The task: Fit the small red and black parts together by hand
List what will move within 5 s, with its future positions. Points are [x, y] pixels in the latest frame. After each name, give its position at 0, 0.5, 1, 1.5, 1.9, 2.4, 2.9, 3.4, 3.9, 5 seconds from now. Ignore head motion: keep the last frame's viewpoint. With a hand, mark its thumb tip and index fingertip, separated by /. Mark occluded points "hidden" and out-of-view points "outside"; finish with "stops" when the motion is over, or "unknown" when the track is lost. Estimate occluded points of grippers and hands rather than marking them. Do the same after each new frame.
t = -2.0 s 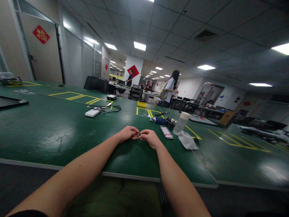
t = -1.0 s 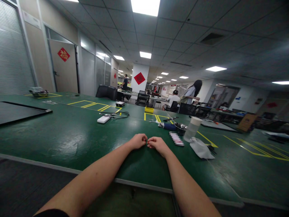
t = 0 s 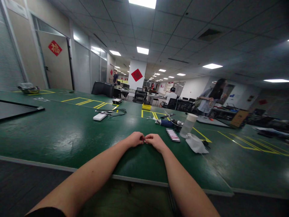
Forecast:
left hand: [143, 143]/[144, 141] [143, 142]/[144, 139] [143, 142]/[144, 139] [142, 142]/[145, 139] [141, 141]/[145, 139] [141, 141]/[144, 138] [142, 141]/[146, 139] [141, 140]/[145, 137] [142, 139]/[145, 137] [143, 138]/[145, 136]

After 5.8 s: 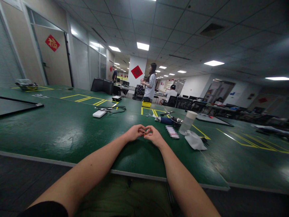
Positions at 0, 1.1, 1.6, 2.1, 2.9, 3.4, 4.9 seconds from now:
small black and silver part: [143, 133] hidden hidden hidden hidden hidden [143, 139]
left hand: [144, 135]/[146, 131] [147, 134]/[147, 136] [143, 132]/[144, 133] [141, 137]/[140, 136] [65, 124]/[62, 127] unknown
right hand: [144, 138]/[145, 129] [145, 136]/[143, 131] [146, 135]/[145, 128] [145, 137]/[143, 132] [145, 138]/[142, 136] stops

